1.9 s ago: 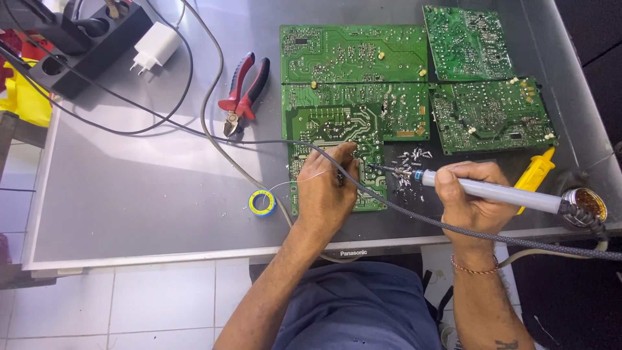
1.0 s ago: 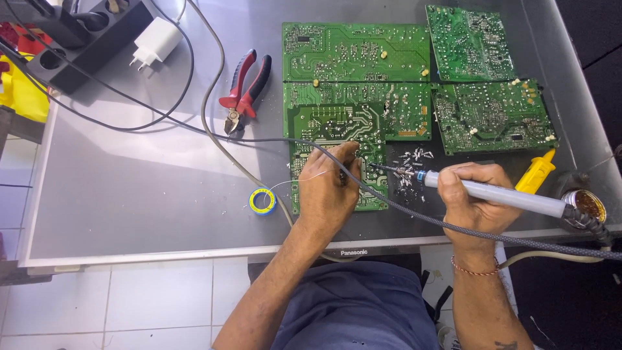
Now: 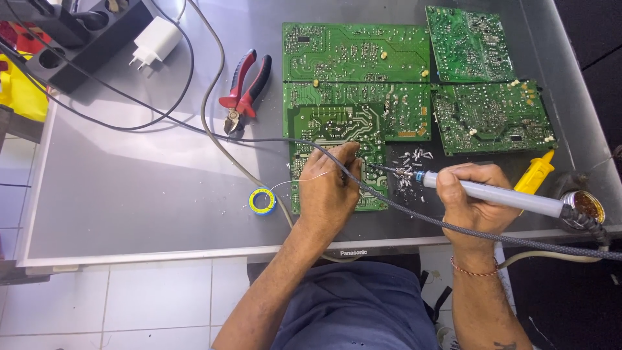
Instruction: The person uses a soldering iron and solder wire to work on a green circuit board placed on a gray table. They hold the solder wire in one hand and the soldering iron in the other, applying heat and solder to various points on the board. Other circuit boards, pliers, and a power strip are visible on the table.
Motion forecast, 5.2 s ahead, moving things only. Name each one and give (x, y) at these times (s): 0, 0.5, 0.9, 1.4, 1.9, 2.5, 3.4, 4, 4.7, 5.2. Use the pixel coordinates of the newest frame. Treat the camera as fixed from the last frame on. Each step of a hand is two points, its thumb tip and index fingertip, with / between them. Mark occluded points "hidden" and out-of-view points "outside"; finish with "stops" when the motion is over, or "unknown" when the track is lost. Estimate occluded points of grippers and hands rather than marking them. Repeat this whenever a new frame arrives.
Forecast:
gray soldering iron: (487, 192) (487, 192) (488, 192) (492, 196) (491, 200) (494, 210) (500, 178) (498, 170) (520, 126) (512, 106)
thin silver solder wire: (313, 177) (313, 177) (313, 177) (312, 176) (311, 176) (309, 176) (311, 162) (298, 121) (291, 101) (298, 110)
left hand: (356, 161)/(356, 147) (356, 161)/(356, 148) (356, 161)/(356, 147) (355, 162)/(357, 147) (356, 165)/(360, 148) (355, 166)/(358, 149) (358, 150)/(357, 133) (354, 126)/(352, 111) (342, 111)/(351, 95) (358, 108)/(358, 89)
right hand: (446, 172)/(455, 178) (445, 171)/(455, 178) (446, 173)/(458, 178) (451, 173)/(461, 182) (451, 178)/(462, 187) (458, 189)/(467, 194) (466, 161)/(469, 165) (463, 152)/(468, 157) (485, 108)/(491, 119) (472, 89)/(478, 101)

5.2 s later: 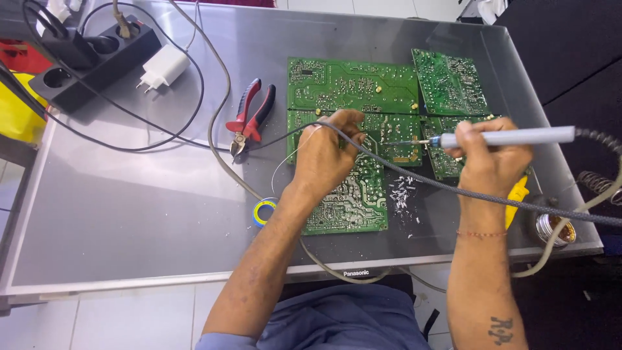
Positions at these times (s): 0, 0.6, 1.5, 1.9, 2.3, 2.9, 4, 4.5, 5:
gray soldering iron: (498, 138) (492, 159) (475, 161) (478, 162) (478, 161) (479, 162) (477, 162) (482, 163) (507, 198)
thin silver solder wire: (307, 136) (321, 129) (320, 145) (320, 146) (322, 142) (324, 144) (323, 144) (322, 144) (300, 122)
left hand: (362, 136)/(363, 119) (364, 146)/(366, 130) (360, 146)/(364, 133) (360, 146)/(365, 131) (362, 149)/(368, 132) (364, 149)/(368, 132) (361, 148)/(366, 132) (361, 146)/(366, 132) (357, 131)/(350, 118)
right hand: (463, 123)/(469, 133) (453, 139)/(456, 149) (443, 144)/(445, 154) (443, 144)/(447, 153) (442, 142)/(446, 150) (441, 142)/(445, 151) (443, 141)/(448, 149) (449, 143)/(452, 152) (486, 182)/(485, 188)

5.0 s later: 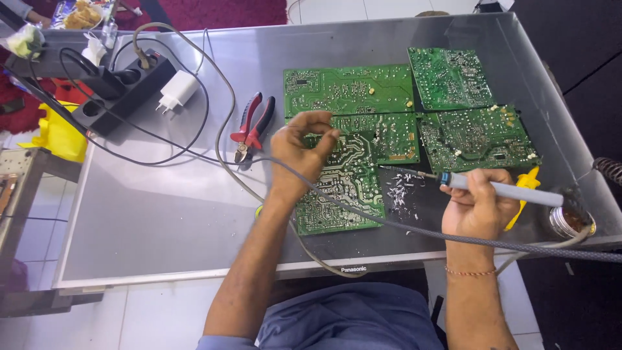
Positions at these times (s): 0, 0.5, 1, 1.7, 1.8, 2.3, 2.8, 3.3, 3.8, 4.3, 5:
gray soldering iron: (498, 189) (495, 150) (473, 130) (465, 138) (468, 137) (470, 137) (474, 151) (472, 149) (467, 149) stops
thin silver solder wire: (284, 128) (292, 117) (301, 124) (305, 136) (306, 141) (305, 144) (308, 137) (315, 145) stops
left hand: (338, 132)/(331, 120) (340, 126)/(340, 118) (346, 131)/(350, 130) (348, 136)/(353, 139) (346, 137)/(352, 140) (350, 148)/(356, 150) (356, 149)/(362, 144) stops
right hand: (475, 173)/(475, 180) (462, 133)/(466, 142) (439, 115)/(444, 126) (432, 125)/(437, 134) (432, 122)/(438, 130) (435, 124)/(439, 134) (435, 139)/(439, 148) (429, 138)/(434, 146) (423, 139)/(428, 148) stops

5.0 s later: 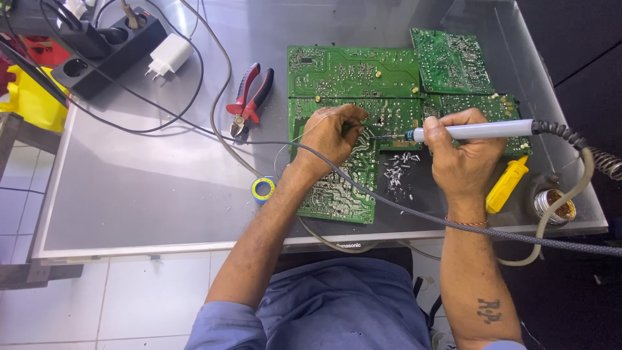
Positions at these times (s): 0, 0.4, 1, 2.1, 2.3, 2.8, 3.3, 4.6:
thin silver solder wire: (315, 125) (315, 125) (315, 125) (316, 125) (316, 125) (317, 125) (316, 125) (289, 102)
left hand: (359, 130)/(366, 120) (358, 130)/(365, 120) (360, 130)/(366, 119) (359, 130)/(366, 119) (359, 130)/(366, 119) (360, 131)/(366, 119) (360, 131)/(366, 120) (341, 113)/(342, 101)

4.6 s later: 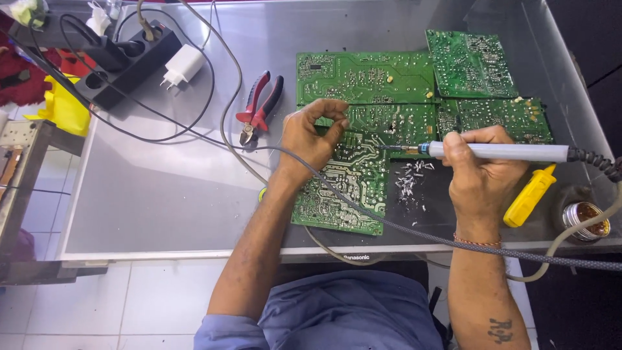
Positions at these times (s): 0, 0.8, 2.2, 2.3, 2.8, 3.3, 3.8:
gray soldering iron: (490, 151) (473, 154) (460, 159) stops
thin silver solder wire: (294, 115) (299, 129) (301, 137) stops
left hand: (347, 124)/(348, 112) (345, 141)/(351, 127) stops
right hand: (451, 134)/(455, 144) (437, 139)/(441, 147) (430, 143)/(432, 152) stops

